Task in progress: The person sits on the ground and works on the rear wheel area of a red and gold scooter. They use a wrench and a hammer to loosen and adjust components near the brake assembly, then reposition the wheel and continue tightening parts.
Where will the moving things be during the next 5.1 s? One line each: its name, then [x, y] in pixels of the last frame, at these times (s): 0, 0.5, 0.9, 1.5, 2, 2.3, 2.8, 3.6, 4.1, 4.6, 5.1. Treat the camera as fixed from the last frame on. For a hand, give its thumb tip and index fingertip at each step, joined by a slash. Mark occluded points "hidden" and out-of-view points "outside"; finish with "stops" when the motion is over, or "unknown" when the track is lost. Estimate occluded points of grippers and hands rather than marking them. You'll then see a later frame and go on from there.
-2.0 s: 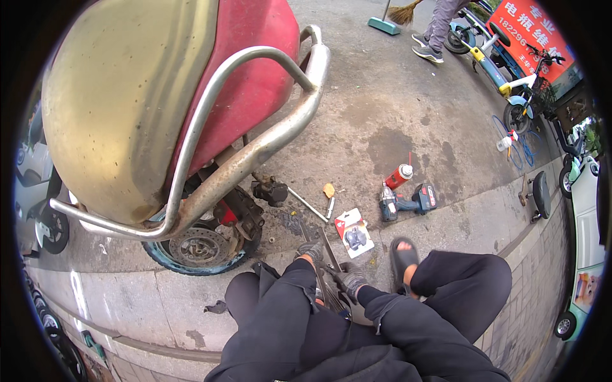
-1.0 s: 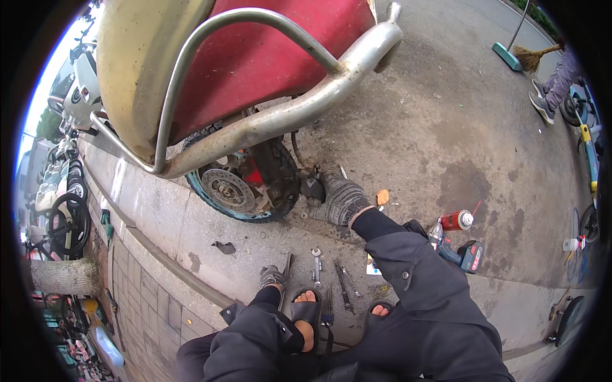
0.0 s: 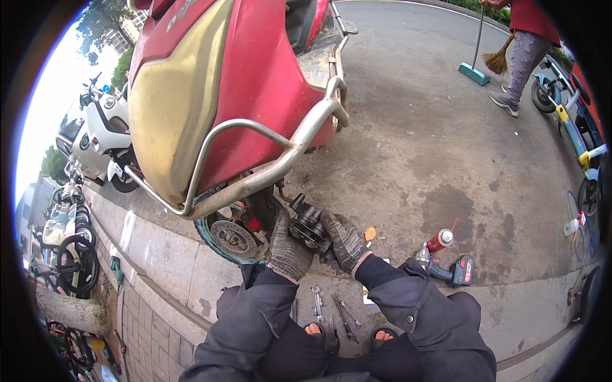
black brake caliper: [308, 225] [330, 238] [338, 241] [334, 241] [347, 236] [357, 232] [352, 228] [336, 227] [328, 228] [319, 232] [317, 229]
steel socket extension bar with bit: [343, 318] [343, 318] [343, 318] [343, 318] [349, 312] [359, 296] [341, 273] [342, 267] [339, 262] [331, 266] [334, 256]
left hand: [283, 212]/[305, 207] [284, 230]/[304, 216] [284, 231]/[306, 213] [287, 234]/[304, 219] [314, 230]/[316, 216] [317, 227]/[319, 219] [309, 228]/[320, 221] [309, 231]/[316, 223] [316, 227]/[311, 219] [311, 221]/[304, 219] [311, 218]/[307, 217]
right hand: [322, 218]/[318, 225] [321, 228]/[322, 233] [306, 265]/[325, 232] [356, 275]/[365, 273] [348, 328]/[356, 325] [359, 300]/[363, 305] [355, 304]/[358, 303] [360, 292]/[369, 285] [357, 285]/[361, 277] [346, 289]/[349, 285] [361, 268]/[360, 263]

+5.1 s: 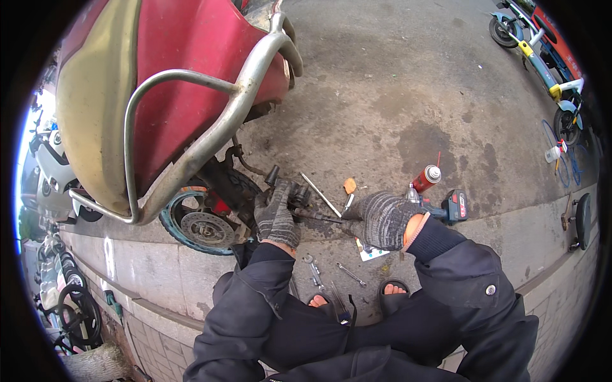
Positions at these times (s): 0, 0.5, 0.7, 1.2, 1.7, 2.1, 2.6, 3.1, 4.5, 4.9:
black brake caliper: [293, 194] [295, 192] [296, 193] [290, 198] [289, 200] [285, 200] [290, 200] [285, 201] [288, 200] [284, 204]
steel socket extension bar with bit: [320, 219] [322, 229] [314, 228] [256, 242] [165, 267] [220, 269] [203, 277] [151, 280] [142, 284] [146, 293]
left hand: [283, 183]/[278, 183] [282, 181]/[278, 180] [284, 180]/[283, 183] [255, 189]/[281, 173] [262, 192]/[285, 193] [255, 192]/[277, 194] [260, 192]/[285, 189] [260, 189]/[278, 204] [264, 187]/[282, 200] [257, 186]/[279, 200]
right hand: [355, 226]/[351, 220] [342, 250]/[337, 233] [358, 247]/[345, 220] [360, 264]/[346, 241] [347, 280]/[338, 254] [359, 298]/[356, 278] [351, 294]/[347, 275] [362, 273]/[354, 255] [371, 258]/[364, 241] [377, 246]/[370, 232]

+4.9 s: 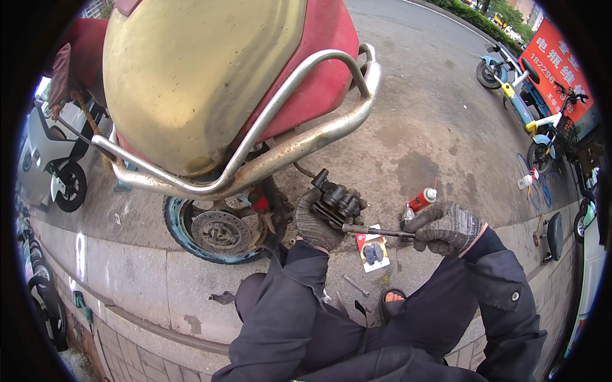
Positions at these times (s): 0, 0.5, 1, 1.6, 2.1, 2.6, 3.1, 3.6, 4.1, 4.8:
black brake caliper: [338, 203] [337, 203] [338, 203] [336, 202] [330, 208] [328, 207] [331, 198] [335, 190] [328, 196] [328, 210]
steel socket extension bar with bit: [379, 232] [381, 230] [378, 229] [376, 237] [368, 239] [367, 237] [365, 232] stops
left hand: [313, 186]/[331, 200] [317, 188]/[326, 202] [317, 189]/[329, 202] [309, 191]/[332, 202] [304, 194]/[331, 191] [300, 193]/[327, 189] [332, 213]/[321, 177] [342, 202]/[335, 193] [335, 209]/[337, 206] [314, 220]/[329, 196]
right hand: [421, 235]/[410, 228] [423, 233]/[411, 228] [420, 234]/[407, 228] [416, 243]/[403, 241] [407, 243]/[397, 242] [404, 246]/[394, 239] [394, 248]/[386, 241] [395, 250]/[387, 239] [390, 243]/[386, 232] [396, 204]/[396, 199]

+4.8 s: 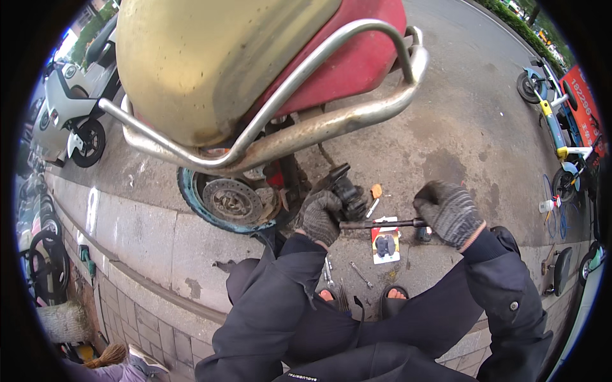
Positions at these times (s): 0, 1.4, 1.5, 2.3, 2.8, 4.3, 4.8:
black brake caliper: [347, 196] [351, 186] [351, 186] [350, 189] [346, 192] [350, 188] [329, 180]
steel socket extension bar with bit: [382, 224] [375, 224] [374, 225] [369, 232] [371, 239] [372, 224] [376, 220]
left hand: [331, 205]/[351, 182] [342, 196]/[350, 176] [342, 195]/[350, 176] [341, 199]/[343, 165] [323, 171]/[345, 167] [330, 176]/[341, 164] [304, 169]/[316, 174]
right hand: [420, 204]/[421, 197] [403, 258]/[400, 245] [402, 258]/[399, 245] [390, 260]/[389, 244] [388, 269]/[384, 245] [397, 259]/[392, 245] [362, 284]/[358, 276]

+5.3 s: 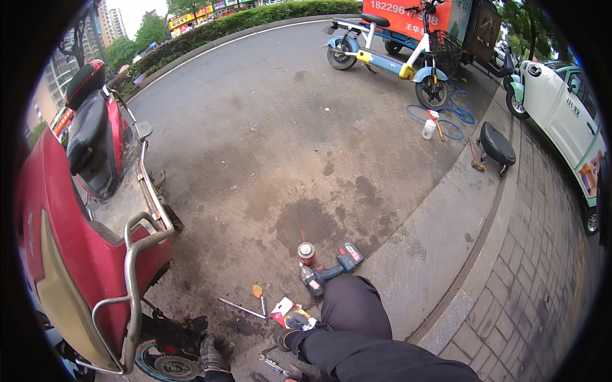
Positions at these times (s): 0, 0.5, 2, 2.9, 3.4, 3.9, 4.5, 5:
steel socket extension bar with bit: [242, 328] [249, 320] hidden hidden hidden hidden outside outside
wooden-handled hammer: [474, 156] [474, 156] [474, 156] [489, 141] [545, 128] [572, 156] [376, 325] [256, 340]
left hand: [212, 336]/[216, 333] [256, 333]/[252, 322] [455, 210]/[449, 221] [566, 276]/[570, 289] unknown
right hand: [274, 354]/[269, 349] [252, 328]/[250, 318] [519, 188]/[516, 191] [490, 150]/[485, 154] [508, 62]/[513, 74] [495, 85]/[543, 128] [316, 308]/[323, 308] [230, 317]/[230, 317]

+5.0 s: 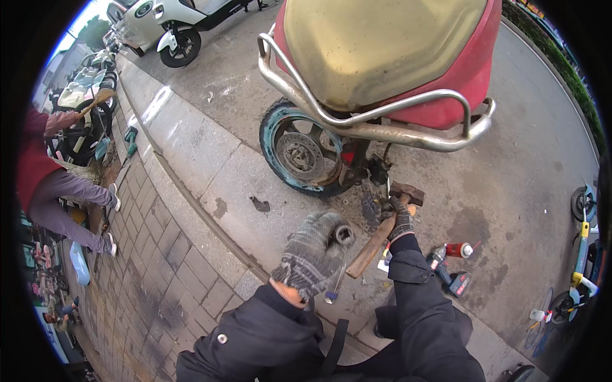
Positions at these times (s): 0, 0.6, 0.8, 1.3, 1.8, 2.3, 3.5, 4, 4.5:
black brake caliper: [378, 172] [380, 178] [381, 189] [367, 184] [359, 178] stops
steel socket extension bar with bit: [343, 235] [336, 206] [341, 189] [348, 175] [341, 171] [321, 165] [361, 194] [362, 195] [360, 200]
wooden-handled hammer: [381, 235] [370, 225] [371, 235] [354, 239] [353, 218] [348, 216] [371, 192] stops
left hand: [341, 241]/[338, 231] [344, 215]/[336, 206] [352, 194]/[346, 191] [362, 188]/[359, 182] [362, 188]/[349, 171] [332, 176]/[332, 163] [355, 255]/[367, 252] [359, 256]/[371, 252] [362, 258]/[372, 254]
right hand: [393, 201]/[390, 200] [397, 187]/[389, 184] [399, 195]/[387, 191] [374, 194]/[365, 191] [355, 196]/[358, 195] [346, 195]/[360, 189] stops

